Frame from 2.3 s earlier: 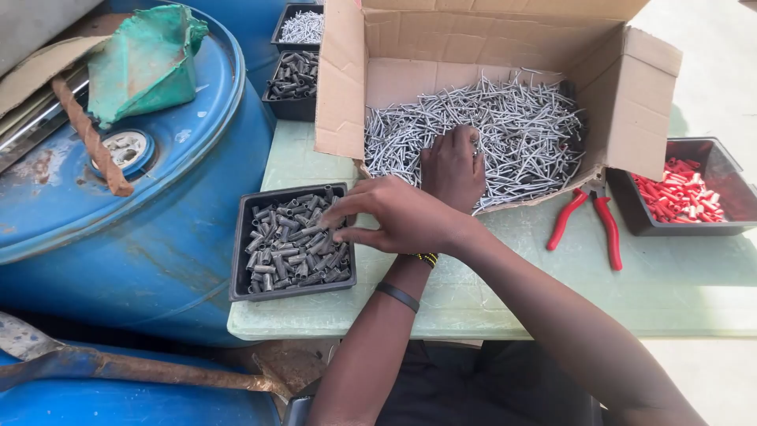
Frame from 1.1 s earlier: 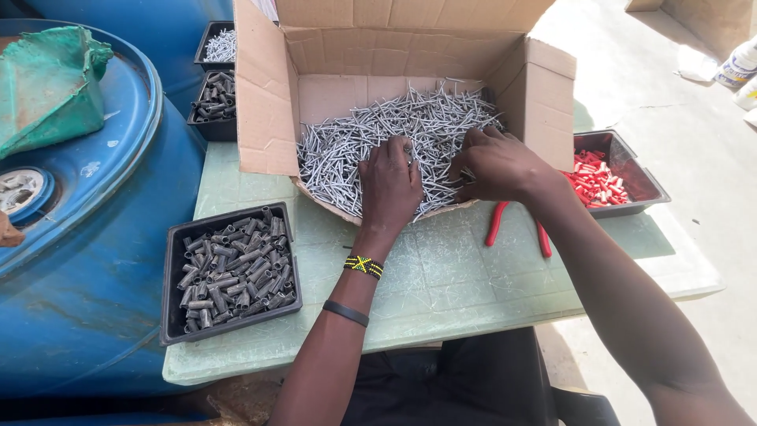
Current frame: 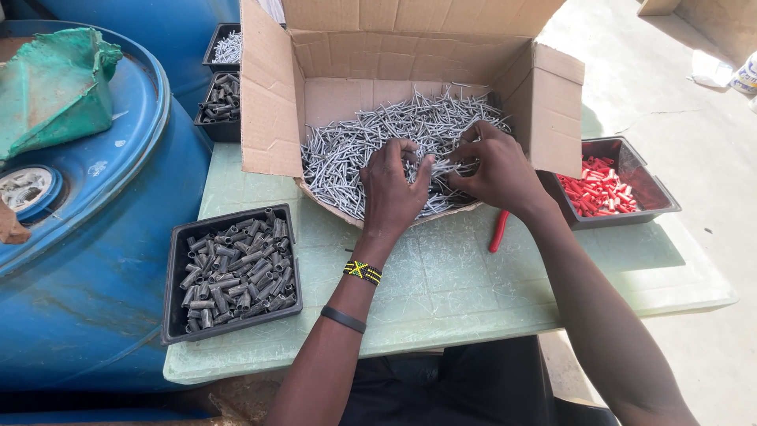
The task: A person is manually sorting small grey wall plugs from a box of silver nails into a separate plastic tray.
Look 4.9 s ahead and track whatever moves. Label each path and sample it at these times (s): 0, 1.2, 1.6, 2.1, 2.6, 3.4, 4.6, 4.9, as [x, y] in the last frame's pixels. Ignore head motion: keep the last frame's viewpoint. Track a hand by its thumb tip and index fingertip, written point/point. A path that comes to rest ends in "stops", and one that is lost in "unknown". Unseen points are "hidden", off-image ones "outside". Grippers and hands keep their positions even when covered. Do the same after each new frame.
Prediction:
left hand: [427, 158]/[414, 148] [416, 161]/[406, 151] stops
right hand: [448, 179]/[449, 162] [436, 147]/[445, 142] [446, 121]/[447, 114] [435, 121]/[437, 111] [442, 122]/[427, 119] [429, 133]/[432, 119] [448, 171]/[451, 167] [439, 158]/[440, 159]

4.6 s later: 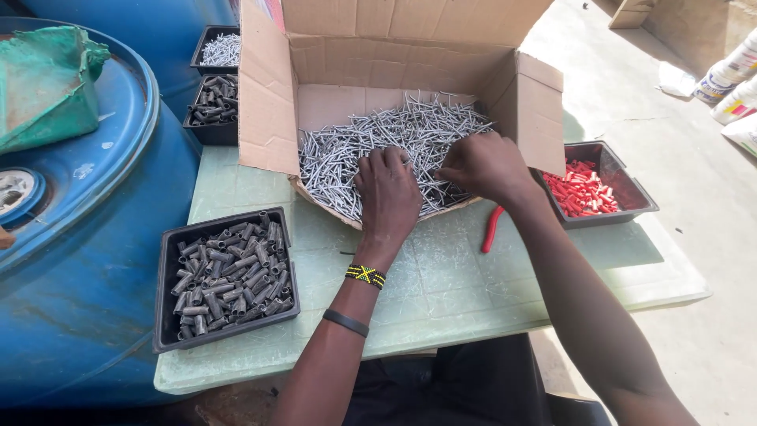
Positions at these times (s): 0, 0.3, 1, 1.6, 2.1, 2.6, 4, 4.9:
grey wall plug: hidden [436, 164] [393, 104] hidden hidden hidden hidden hidden
left hand: [408, 170]/[404, 162] [412, 169]/[405, 158] [421, 173]/[416, 176] [429, 190]/[427, 184] [416, 174]/[413, 171] [417, 175]/[411, 172] [411, 152]/[413, 159] [408, 153]/[417, 157]
right hand: [444, 173]/[447, 170] [436, 160]/[436, 161] [403, 98]/[397, 87] [447, 168]/[444, 165] [452, 207]/[452, 191] [446, 200]/[438, 192] [417, 167]/[417, 148] [419, 168]/[416, 143]

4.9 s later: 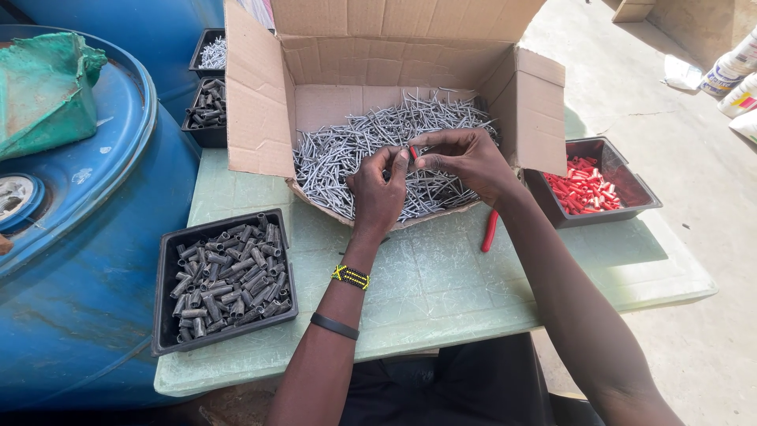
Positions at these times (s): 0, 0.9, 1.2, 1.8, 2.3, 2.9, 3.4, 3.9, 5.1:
grey wall plug: [420, 150] [428, 154] [425, 149] [289, 256] hidden hidden hidden hidden hidden
small red plastic sleeve: [413, 151] hidden hidden hidden [420, 165] [555, 111] hidden hidden hidden
left hand: [401, 151]/[411, 155] [417, 151]/[417, 146] [405, 150]/[408, 148] [416, 157]/[413, 161] [417, 157]/[420, 167] [414, 158]/[426, 187] [401, 151]/[417, 173] [406, 158]/[409, 169] [418, 165]/[411, 164]
right hand: [411, 166]/[408, 141] [418, 163]/[431, 149] [421, 151]/[435, 139] [297, 258]/[286, 251] [422, 155]/[406, 152] [567, 112]/[564, 105] [559, 130]/[543, 128] [444, 194]/[453, 184] [420, 146]/[411, 144]

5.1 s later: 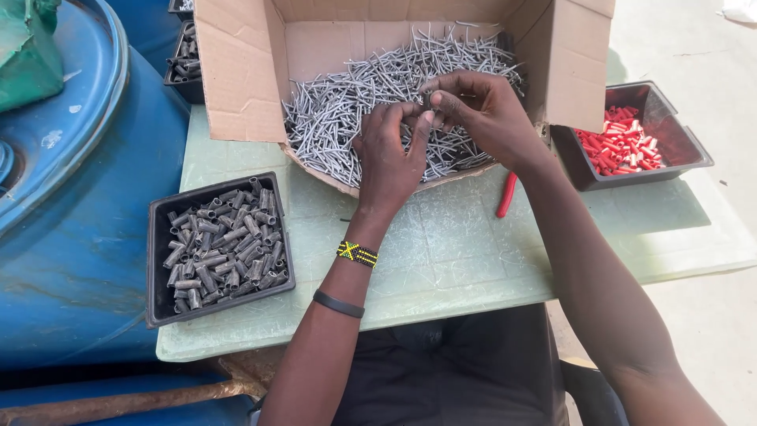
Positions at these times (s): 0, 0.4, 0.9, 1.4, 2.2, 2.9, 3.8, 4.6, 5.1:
open cardboard box of nails: [402, 65] [402, 65] [402, 65] [402, 65] [402, 65] [402, 65] [405, 57] [395, 52] [389, 55]
left hand: [428, 119]/[420, 118] [426, 119]/[417, 123] [411, 116]/[418, 133] [417, 134]/[427, 112] [425, 135]/[433, 128] [424, 136]/[429, 130] [479, 109]/[477, 99] [462, 101]/[470, 71] [498, 124]/[507, 131]
right hand: [430, 96]/[420, 94] [423, 126]/[413, 96] [420, 131]/[417, 98] [402, 112]/[395, 78] [439, 77]/[424, 75] [525, 98]/[485, 86] [546, 5]/[518, 5] [563, 36]/[521, 33] [571, 41]/[524, 37]

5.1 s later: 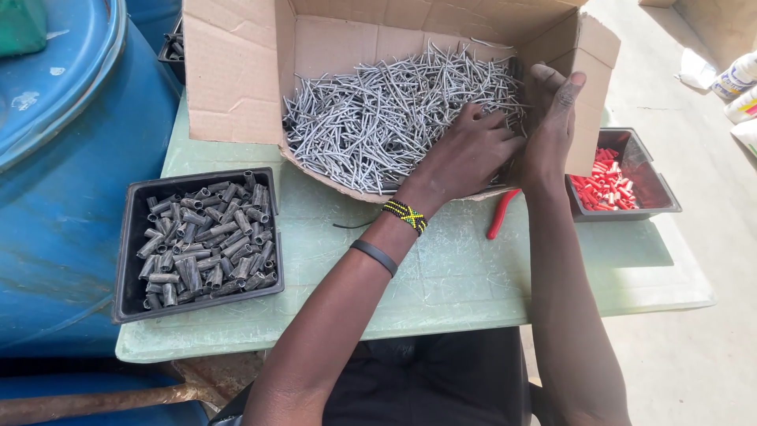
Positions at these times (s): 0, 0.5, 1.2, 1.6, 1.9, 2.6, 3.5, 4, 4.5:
grey wall plug: hidden hidden hidden hidden hidden hidden hidden [472, 124] [289, 217]
left hand: [501, 150]/[508, 157] [473, 149]/[493, 149] [469, 154]/[484, 156] [476, 163]/[477, 173] [495, 119]/[490, 114] [456, 119]/[463, 102] [465, 130]/[464, 118] [464, 123]/[455, 131] [460, 120]/[450, 138]
right hand: [581, 82]/[534, 71] [577, 81]/[518, 78] [574, 86]/[512, 86] [565, 86]/[503, 94] [548, 86]/[505, 93] [491, 99]/[481, 98] [383, 129]/[364, 128] [462, 128]/[465, 117] [292, 230]/[291, 215]

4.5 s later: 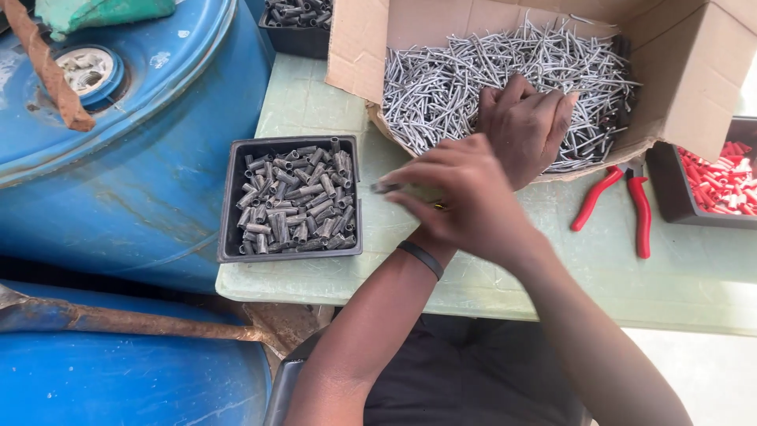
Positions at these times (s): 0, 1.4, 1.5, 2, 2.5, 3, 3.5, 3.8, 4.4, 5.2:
grey wall plug: hidden hidden hidden hidden [608, 99] [369, 180] hidden hidden hidden hidden
left hand: [573, 100]/[555, 119] [572, 148]/[579, 146] [573, 145]/[579, 143] [586, 131]/[573, 126] [588, 111]/[569, 117] [570, 127]/[552, 132] [569, 131]/[559, 128] [574, 132]/[559, 140] [580, 167]/[594, 115] [580, 151]/[575, 159]
right hand: [387, 200]/[386, 185] [600, 96]/[596, 95] [602, 97]/[597, 95] [616, 83]/[603, 84] [595, 101]/[599, 84] [381, 182]/[368, 167] [397, 132]/[391, 124] [594, 59]/[587, 50] [628, 130]/[620, 61] [650, 90]/[639, 68]

